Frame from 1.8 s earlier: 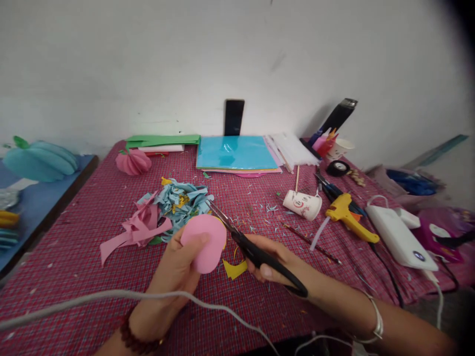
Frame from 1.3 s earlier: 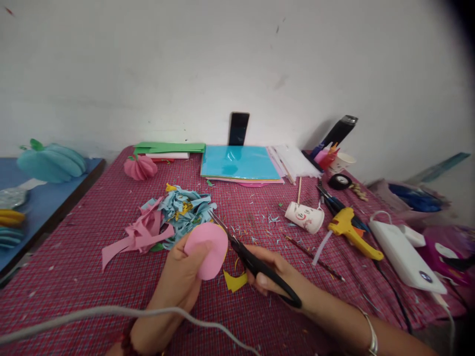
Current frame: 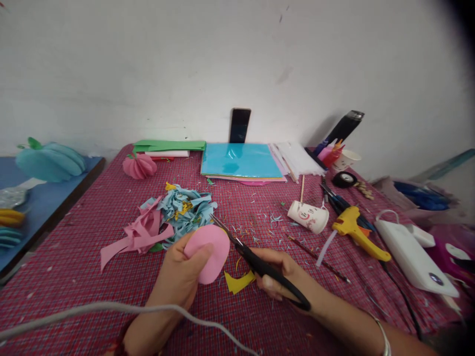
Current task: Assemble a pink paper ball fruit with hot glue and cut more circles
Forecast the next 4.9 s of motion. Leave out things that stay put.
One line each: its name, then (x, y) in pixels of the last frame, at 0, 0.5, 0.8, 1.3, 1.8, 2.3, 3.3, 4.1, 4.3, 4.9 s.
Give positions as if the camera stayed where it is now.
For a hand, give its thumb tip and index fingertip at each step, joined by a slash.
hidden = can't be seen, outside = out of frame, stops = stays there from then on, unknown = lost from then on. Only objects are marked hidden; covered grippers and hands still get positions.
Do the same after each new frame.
stack of pink and yellow paper circles: (209, 253) (206, 251) (206, 251) (206, 251) (205, 251) (210, 256) (212, 264) (212, 265) (212, 265) (214, 255)
black-handled scissors: (255, 261) (256, 263) (255, 261) (254, 261) (254, 261) (261, 251) (266, 259) (264, 257) (264, 257) (263, 245)
left hand: (220, 244)/(214, 233) (218, 243)/(212, 231) (216, 244)/(212, 231) (217, 239)/(212, 232) (217, 242)/(212, 232) (221, 248)/(218, 238) (223, 255)/(220, 239) (223, 257)/(219, 245) (224, 257)/(218, 246) (223, 248)/(221, 240)
right hand: (262, 289)/(240, 255) (263, 294)/(240, 257) (269, 289)/(241, 262) (265, 289)/(239, 256) (266, 289)/(241, 260) (276, 280)/(248, 247) (274, 272)/(257, 242) (272, 273)/(256, 244) (271, 274)/(255, 246) (281, 257)/(263, 236)

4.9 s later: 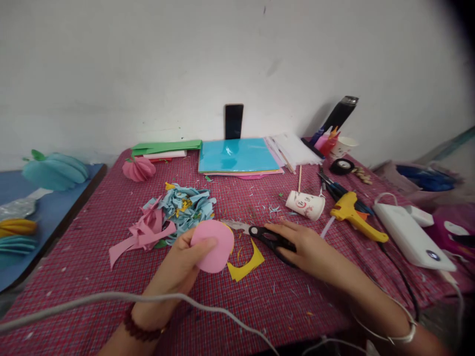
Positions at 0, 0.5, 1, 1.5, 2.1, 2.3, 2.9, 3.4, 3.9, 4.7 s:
stack of pink and yellow paper circles: (213, 245) (216, 247) (228, 266) (225, 247) (226, 246) (220, 237) (200, 219) (201, 207) (199, 212) (197, 210)
black-handled scissors: (261, 234) (264, 242) (276, 238) (276, 238) (276, 238) (258, 238) (267, 235) (256, 227) (247, 233) (248, 237)
left hand: (221, 238)/(219, 231) (226, 245)/(226, 239) (238, 266)/(238, 270) (220, 239)/(214, 247) (229, 242)/(227, 238) (218, 237)/(216, 230) (209, 218)/(202, 205) (211, 203)/(200, 193) (209, 209)/(199, 196) (207, 208)/(202, 207)
right hand: (279, 244)/(261, 226) (280, 248)/(266, 237) (233, 265)/(239, 264) (233, 252)/(239, 250) (228, 240)/(235, 244) (248, 241)/(243, 238) (294, 251)/(269, 231) (269, 253)/(240, 217) (262, 257)/(237, 231) (258, 260)/(236, 231)

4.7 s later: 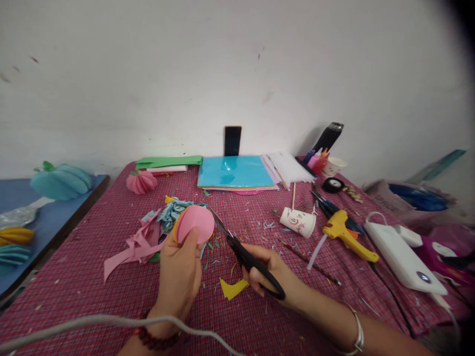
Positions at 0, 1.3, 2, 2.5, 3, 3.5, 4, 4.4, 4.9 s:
stack of pink and yellow paper circles: (194, 224) (196, 226) (206, 237) (218, 245) (225, 283) (226, 298) stops
black-handled scissors: (241, 252) (241, 252) (248, 236) (251, 231) (283, 255) (286, 276) (283, 277) (282, 276) (281, 268)
left hand: (204, 223)/(199, 222) (204, 224)/(196, 217) (212, 231)/(209, 222) (220, 237)/(224, 230) (234, 272)/(237, 272) (241, 280)/(248, 283) (239, 279)/(238, 289) (239, 282)/(240, 292) (238, 281)/(245, 284)
right hand: (249, 276)/(230, 247) (247, 274)/(231, 247) (258, 252)/(247, 230) (261, 248)/(251, 225) (297, 287)/(274, 244) (303, 290)/(277, 263) (300, 296)/(273, 265) (300, 297)/(273, 265) (295, 289)/(271, 258)

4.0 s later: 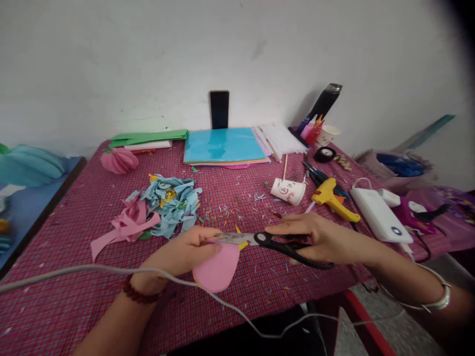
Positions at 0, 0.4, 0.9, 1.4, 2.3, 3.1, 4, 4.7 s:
stack of pink and yellow paper circles: (217, 264) (217, 263) (216, 262) (213, 227) (222, 225) (216, 220) (221, 223) (222, 227)
black-handled scissors: (271, 241) (270, 240) (269, 234) (244, 203) stops
left hand: (229, 247)/(228, 255) (228, 249)/(230, 258) (227, 248)/(235, 250) (216, 219)/(218, 214) (217, 218)/(217, 213) (216, 212)/(211, 218) (223, 215)/(225, 213) (227, 226)/(223, 224)
right hand: (286, 255)/(261, 231) (286, 256)/(261, 231) (282, 250)/(260, 225) (253, 212)/(247, 207) (230, 219)/(232, 221) (234, 216)/(221, 208) (234, 229)/(226, 234) (219, 233)/(214, 231)

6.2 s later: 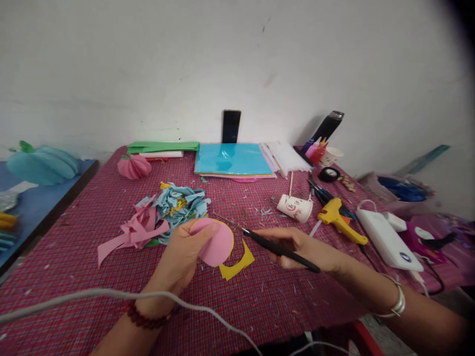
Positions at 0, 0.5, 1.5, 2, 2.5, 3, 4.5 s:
right hand: (279, 272)/(248, 235) (276, 273)/(249, 243) stops

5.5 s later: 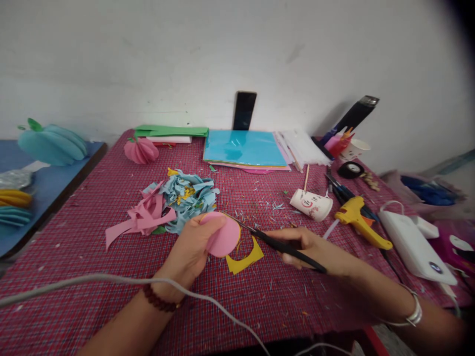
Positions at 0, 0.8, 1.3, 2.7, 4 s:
stack of pink and yellow paper circles: (221, 234) (228, 243) (245, 219) (244, 231) (258, 216)
black-handled scissors: (272, 242) (277, 209) stops
left hand: (231, 219)/(228, 220) (233, 229)/(229, 234) (226, 212)/(228, 205) (234, 224)/(237, 227) (222, 208)/(215, 230)
right hand: (280, 264)/(257, 238) (243, 251)/(239, 242) (247, 223)/(243, 220) (250, 225)/(240, 232) (261, 207)/(256, 211)

